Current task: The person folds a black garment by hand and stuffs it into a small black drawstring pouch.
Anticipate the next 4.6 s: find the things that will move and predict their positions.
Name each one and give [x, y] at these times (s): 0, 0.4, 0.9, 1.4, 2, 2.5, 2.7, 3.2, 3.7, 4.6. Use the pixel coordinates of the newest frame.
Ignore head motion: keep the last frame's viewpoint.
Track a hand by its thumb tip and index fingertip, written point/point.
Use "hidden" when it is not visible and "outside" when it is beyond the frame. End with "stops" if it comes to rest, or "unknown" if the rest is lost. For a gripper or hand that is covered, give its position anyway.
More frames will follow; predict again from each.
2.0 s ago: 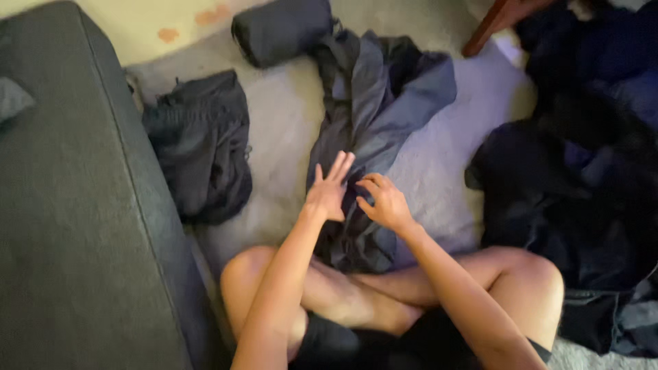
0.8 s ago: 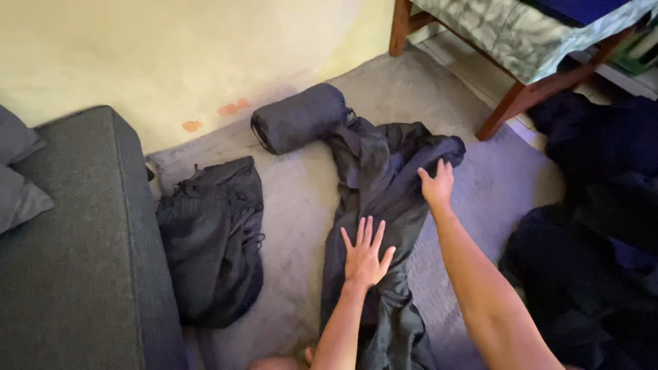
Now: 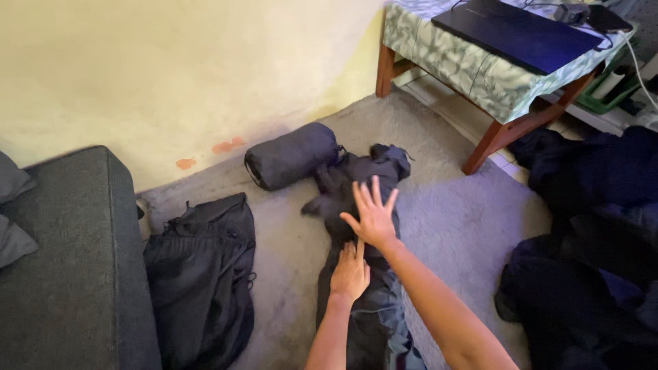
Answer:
black garment: [362, 247] [366, 255] [370, 246] [360, 257] [362, 257] [363, 262] [364, 270] [364, 277] [363, 278] [365, 261]
left hand: [365, 262]/[360, 239] [364, 257]/[347, 236] [350, 182]/[370, 182] [359, 215]/[354, 195] [348, 232]/[336, 211] [371, 298]/[355, 249] [365, 303]/[353, 253] [358, 293]/[356, 252] [351, 334]/[354, 296] [358, 357]/[362, 351]
right hand: [340, 215]/[354, 184] [341, 216]/[346, 191] [376, 213]/[369, 186] [333, 234]/[326, 212] [346, 238]/[345, 195] [346, 230]/[349, 192] [344, 243]/[346, 215] outside/[347, 340] outside outside

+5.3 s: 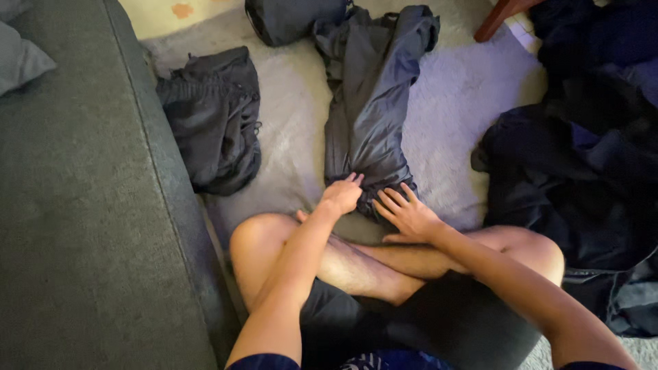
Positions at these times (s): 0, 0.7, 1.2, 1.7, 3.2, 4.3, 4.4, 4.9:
black garment: [372, 113] [371, 112] [372, 114] [374, 117] [380, 112] [384, 115] [384, 116] [386, 123]
left hand: [354, 197]/[357, 195] [357, 201]/[362, 194] [355, 190]/[361, 178] [358, 182]/[360, 185] [364, 201]/[362, 183] [360, 210]/[351, 204] [362, 211]/[352, 204] [401, 187]/[397, 172]
right hand: [383, 240]/[373, 203] [387, 196]/[381, 178] [369, 202]/[372, 182] [373, 181]/[378, 176] [384, 201]/[384, 181] [383, 221]/[368, 198] [380, 216]/[368, 197] [385, 230]/[373, 211]

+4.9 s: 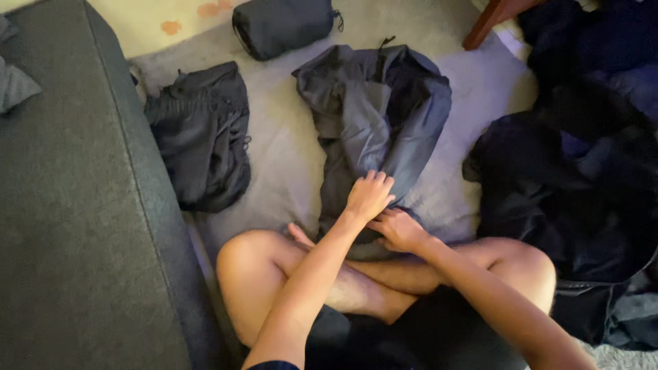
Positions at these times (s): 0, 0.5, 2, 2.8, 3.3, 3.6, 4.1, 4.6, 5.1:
black garment: [374, 136] [372, 139] [366, 136] [365, 141] [368, 148] [368, 146] [369, 154] [368, 157] [365, 158]
left hand: [392, 199]/[388, 184] [381, 194]/[371, 182] [355, 229]/[354, 192] [349, 236]/[347, 194] [347, 215]/[351, 199] [349, 212]/[352, 199] [346, 208]/[340, 215] [375, 196]/[376, 185] [351, 177]/[357, 172]
right hand: [378, 244]/[366, 224] [376, 243]/[366, 222] [373, 223]/[363, 206] [374, 242]/[357, 213] [371, 242]/[359, 216] [370, 232]/[364, 216] [370, 249]/[363, 214] [369, 251]/[363, 221] [369, 252]/[365, 221]

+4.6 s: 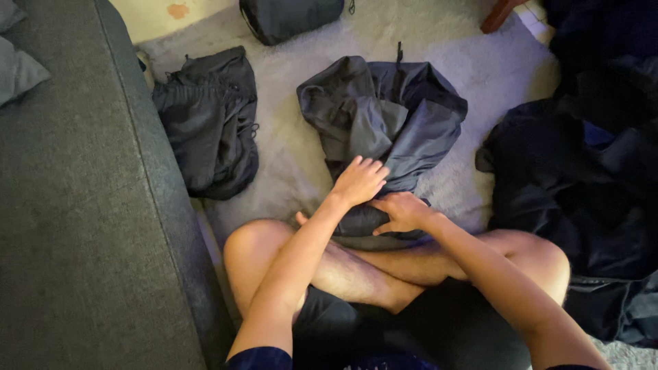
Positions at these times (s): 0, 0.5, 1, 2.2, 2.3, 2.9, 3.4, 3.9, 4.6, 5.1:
black garment: [378, 142] [375, 142] [370, 145] [366, 140] [366, 142] [369, 144] [369, 140] [367, 143] [373, 148] [367, 152]
left hand: [384, 182]/[385, 171] [360, 162]/[367, 157] [360, 164]/[355, 145] [346, 185]/[351, 161] [346, 186]/[351, 162] [368, 191]/[360, 186] [365, 188]/[352, 187] [358, 175]/[345, 161] [395, 157]/[375, 147] [343, 140]/[345, 139]
right hand: [376, 237]/[371, 207] [376, 239]/[373, 207] [372, 241]/[369, 205] [371, 229]/[368, 208] [371, 230]/[367, 210] [372, 211]/[367, 194] [365, 220]/[371, 189] [381, 218]/[371, 183] [377, 230]/[374, 200] [377, 232]/[373, 202]

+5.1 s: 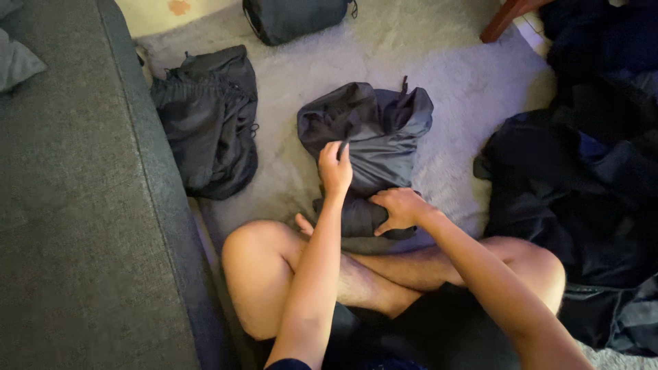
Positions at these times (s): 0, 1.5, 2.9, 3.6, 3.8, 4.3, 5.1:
left hand: [345, 143]/[346, 143] [368, 149]/[352, 122] [351, 183]/[354, 150] [349, 144]/[336, 136] [361, 131]/[361, 126] [340, 136]/[340, 125] [352, 182]/[348, 145]
right hand: [376, 236]/[372, 206] [380, 243]/[369, 208] [378, 229]/[368, 200] [378, 233]/[373, 203] [378, 234]/[374, 203] [375, 226]/[366, 190] [378, 222]/[368, 200]

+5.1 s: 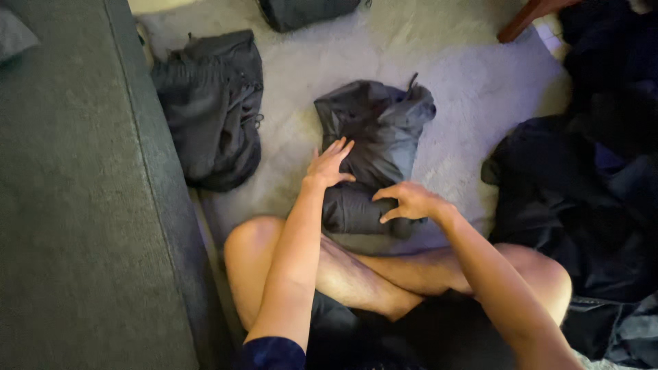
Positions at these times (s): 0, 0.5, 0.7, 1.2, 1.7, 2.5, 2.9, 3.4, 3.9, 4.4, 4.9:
black garment: [372, 159] [375, 160] [375, 160] [373, 157] [379, 167] [379, 167] [381, 166] [379, 165] [379, 162] [380, 178] [382, 172]
left hand: [356, 179]/[353, 141] [353, 182]/[356, 142] [354, 181]/[355, 143] [364, 161]/[350, 148] [363, 188]/[355, 156] [365, 187]/[357, 154] [366, 189]/[356, 156] [366, 184]/[357, 154] [364, 181]/[357, 153] [361, 185]/[356, 165] [369, 177]/[354, 168]
right hand: [382, 224]/[372, 199] [375, 211]/[376, 183] [373, 214]/[369, 202] [377, 224]/[371, 190] [391, 234]/[384, 184] [390, 245]/[398, 182] [403, 227]/[404, 200] [371, 242]/[371, 186] [379, 224]/[362, 182] [371, 239]/[359, 195] [383, 231]/[364, 185]

